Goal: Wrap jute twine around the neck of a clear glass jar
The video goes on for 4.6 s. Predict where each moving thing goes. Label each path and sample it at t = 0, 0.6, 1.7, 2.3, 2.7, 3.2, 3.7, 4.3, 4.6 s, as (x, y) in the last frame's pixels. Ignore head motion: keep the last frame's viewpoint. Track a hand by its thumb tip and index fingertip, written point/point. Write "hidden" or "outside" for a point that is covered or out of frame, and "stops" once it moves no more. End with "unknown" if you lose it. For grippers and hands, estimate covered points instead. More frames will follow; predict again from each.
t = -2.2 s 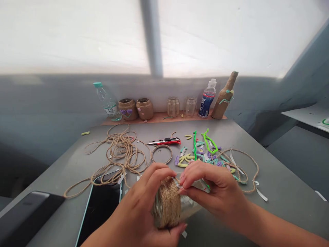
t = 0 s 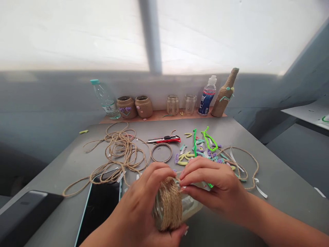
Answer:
small white tape backing strip: (181, 189) (183, 185) hidden hidden (181, 182) (178, 184) (179, 182) (178, 183) (177, 184)
left hand: (174, 219)/(176, 179) (174, 221)/(177, 187) (177, 224)/(181, 186) (177, 223)/(180, 184) (176, 221)/(178, 184) stops
right hand: (185, 193)/(180, 188) (187, 185)/(184, 184) (184, 197)/(179, 192) (191, 202)/(174, 186) (188, 187)/(185, 185) (189, 192)/(182, 191) (189, 194)/(179, 193) (187, 202)/(176, 191) (191, 200)/(177, 193)

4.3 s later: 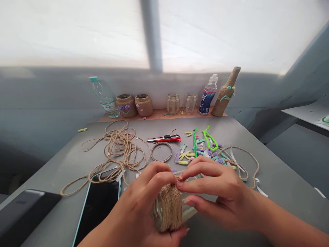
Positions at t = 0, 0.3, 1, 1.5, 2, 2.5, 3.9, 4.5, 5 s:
left hand: (176, 223)/(179, 184) (176, 222)/(178, 185) (174, 221)/(171, 175) (174, 233)/(171, 174) (166, 221)/(180, 174) (177, 222)/(182, 179) (176, 225)/(182, 182) (173, 221)/(180, 178) (174, 224)/(179, 179)
right hand: (188, 202)/(176, 191) (191, 201)/(178, 193) (203, 210)/(180, 199) (191, 190)/(187, 187) (184, 192)/(183, 189) (182, 198)/(184, 193) (183, 203)/(184, 197) (189, 201)/(182, 199) (189, 203)/(184, 204)

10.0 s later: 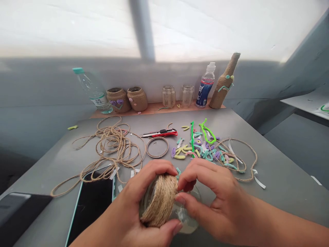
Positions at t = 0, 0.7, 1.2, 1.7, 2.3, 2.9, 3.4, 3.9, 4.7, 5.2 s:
clear glass jar with twine-wrapped neck: (169, 204) (170, 203) (168, 203) (167, 204) (167, 205) outside outside outside (194, 243) (190, 245)
long tangled jute twine: (113, 144) (113, 144) (113, 144) (113, 144) (113, 144) (113, 144) (113, 144) (111, 146) (106, 148) (102, 149)
left hand: (172, 222)/(176, 175) (167, 218)/(173, 174) (169, 216)/(174, 172) (170, 216)/(176, 175) (177, 228)/(178, 176) outside/(202, 238) outside/(212, 234) outside/(206, 217) outside/(208, 212) outside/(207, 212)
right hand: (182, 202)/(183, 197) (190, 163)/(182, 160) (188, 190)/(175, 185) (187, 198)/(174, 196) (189, 195)/(172, 192) (165, 164)/(161, 167) (132, 168)/(121, 172) (124, 152)/(126, 147) (125, 162)/(129, 158) (148, 174)/(146, 174)

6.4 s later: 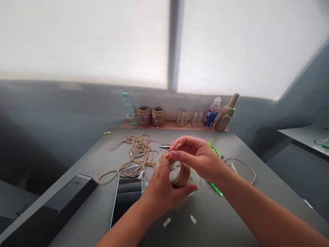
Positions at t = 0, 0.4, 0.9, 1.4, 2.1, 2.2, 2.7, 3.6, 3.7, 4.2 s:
clear glass jar with twine-wrapped neck: (184, 178) (183, 174) (187, 174) (191, 172) (189, 174) (189, 174) (189, 175) (188, 173) stops
long tangled jute twine: (139, 151) (145, 149) (148, 148) (155, 148) (154, 148) (154, 148) (153, 148) stops
left hand: (194, 185)/(176, 154) (195, 185)/(183, 155) (171, 159)/(179, 156) (184, 173)/(187, 170) (183, 174)/(190, 172) (182, 173)/(189, 171) (183, 173)/(186, 170) (185, 165)/(182, 167) (185, 164)/(179, 166) (183, 162)/(177, 165)
right hand: (172, 155)/(175, 152) (177, 165)/(177, 167) (188, 160)/(177, 155) (191, 154)/(183, 152) (191, 158)/(181, 150) (191, 158)/(181, 150) (189, 165)/(181, 152) (190, 162)/(183, 152) stops

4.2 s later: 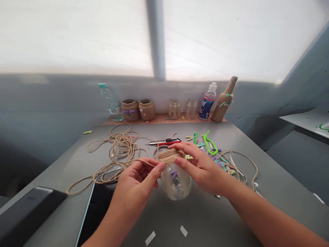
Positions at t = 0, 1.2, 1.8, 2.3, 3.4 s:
clear glass jar with twine-wrapped neck: (175, 176) (175, 174) (175, 175) (175, 175) (178, 183)
left hand: (168, 163)/(161, 167) (158, 159)/(156, 164) (160, 156)/(172, 152) (159, 156)/(170, 152) (161, 160)/(166, 153)
right hand: (177, 160)/(170, 149) (175, 171)/(175, 143) (177, 168)/(175, 142) (177, 166)/(175, 141) (175, 168)/(174, 150)

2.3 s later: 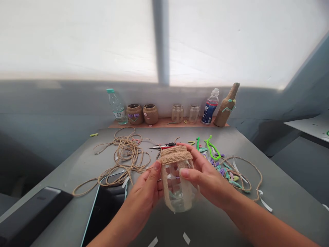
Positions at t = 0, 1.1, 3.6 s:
clear glass jar with twine-wrapped neck: (178, 180) (181, 188) (155, 183)
long tangled jute twine: (127, 153) (127, 153) (119, 153)
left hand: (163, 160)/(173, 156) (166, 165)/(170, 157) (149, 159)/(166, 159)
right hand: (181, 170)/(178, 146) (180, 173)/(178, 155) (195, 202)/(189, 190)

